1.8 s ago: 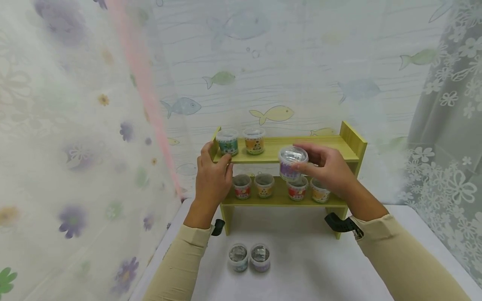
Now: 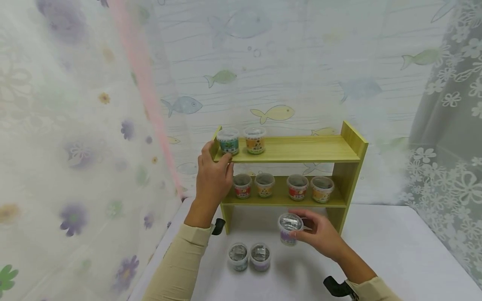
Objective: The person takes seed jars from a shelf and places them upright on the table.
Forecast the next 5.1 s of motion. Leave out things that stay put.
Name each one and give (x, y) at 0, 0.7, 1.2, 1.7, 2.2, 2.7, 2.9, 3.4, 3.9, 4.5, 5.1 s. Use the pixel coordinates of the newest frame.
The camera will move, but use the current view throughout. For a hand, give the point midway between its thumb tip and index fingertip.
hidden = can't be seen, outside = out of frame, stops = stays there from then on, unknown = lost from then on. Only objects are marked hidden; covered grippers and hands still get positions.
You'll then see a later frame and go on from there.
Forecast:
purple-label seed jar: (289, 228) (287, 242) (286, 250) (284, 255) stops
right hand: (287, 222) (285, 237) (284, 245) (281, 250) (280, 250) (279, 251) (280, 248) (277, 232) (274, 214) (265, 183) (259, 144)

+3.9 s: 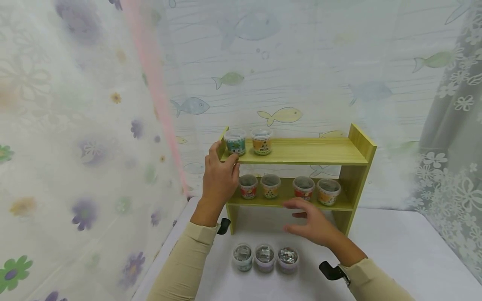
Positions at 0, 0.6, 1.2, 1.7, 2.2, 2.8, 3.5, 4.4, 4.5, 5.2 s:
orange-label seed jar: (262, 141) (262, 141) (262, 141) (262, 141) (262, 141) (262, 141) (265, 142) (267, 145) (268, 145) (273, 154)
right hand: (279, 215) (272, 184) (266, 145) (262, 139) (263, 136) (264, 135) (266, 135) (265, 138) (266, 138) (273, 149)

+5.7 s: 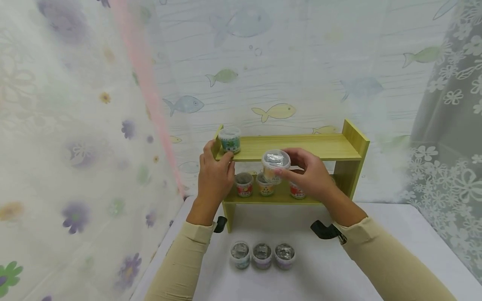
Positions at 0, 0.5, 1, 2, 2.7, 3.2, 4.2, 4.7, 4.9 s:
orange-label seed jar: (275, 166) (286, 186) (291, 203) (309, 239) (309, 251) (308, 255) stops
right hand: (275, 161) (286, 183) (291, 201) (308, 236) (308, 247) (308, 251) (305, 254) (304, 242) (300, 234)

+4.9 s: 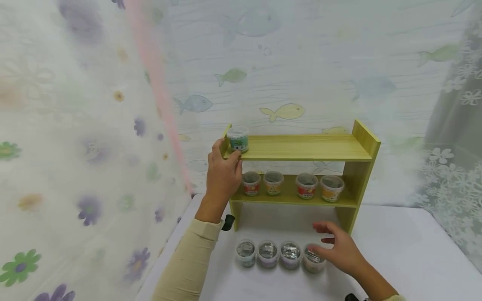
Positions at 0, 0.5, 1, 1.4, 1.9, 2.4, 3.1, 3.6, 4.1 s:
green-label seed jar: (238, 140) (238, 140) (238, 140) (238, 140) (238, 140) (239, 140) (244, 139) (252, 140) (267, 150)
right hand: (307, 234) (287, 205) (267, 170) (253, 150) (241, 132) (238, 132) (245, 129) (254, 131) (270, 142)

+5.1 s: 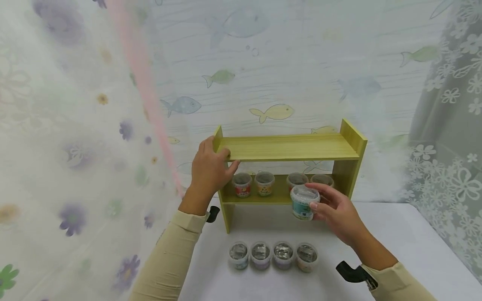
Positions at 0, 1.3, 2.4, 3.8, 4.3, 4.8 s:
green-label seed jar: (304, 202) (331, 248) (330, 254) stops
right hand: (306, 195) (329, 242) (330, 249) (326, 192) (325, 192) (322, 183)

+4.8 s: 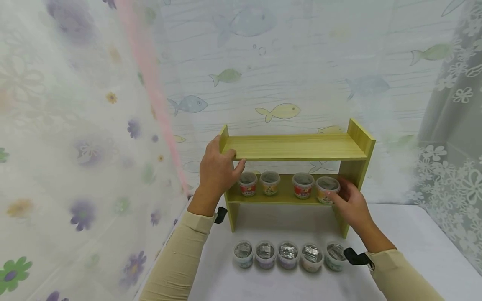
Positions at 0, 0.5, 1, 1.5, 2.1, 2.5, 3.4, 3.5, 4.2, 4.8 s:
orange-label seed jar: (327, 190) (326, 192) (323, 195) (311, 206) (291, 223) (274, 238) (243, 278) (242, 278) (241, 273) (241, 273)
right hand: (329, 184) (329, 186) (325, 192) (311, 204) (290, 220) (272, 237) (241, 274) stops

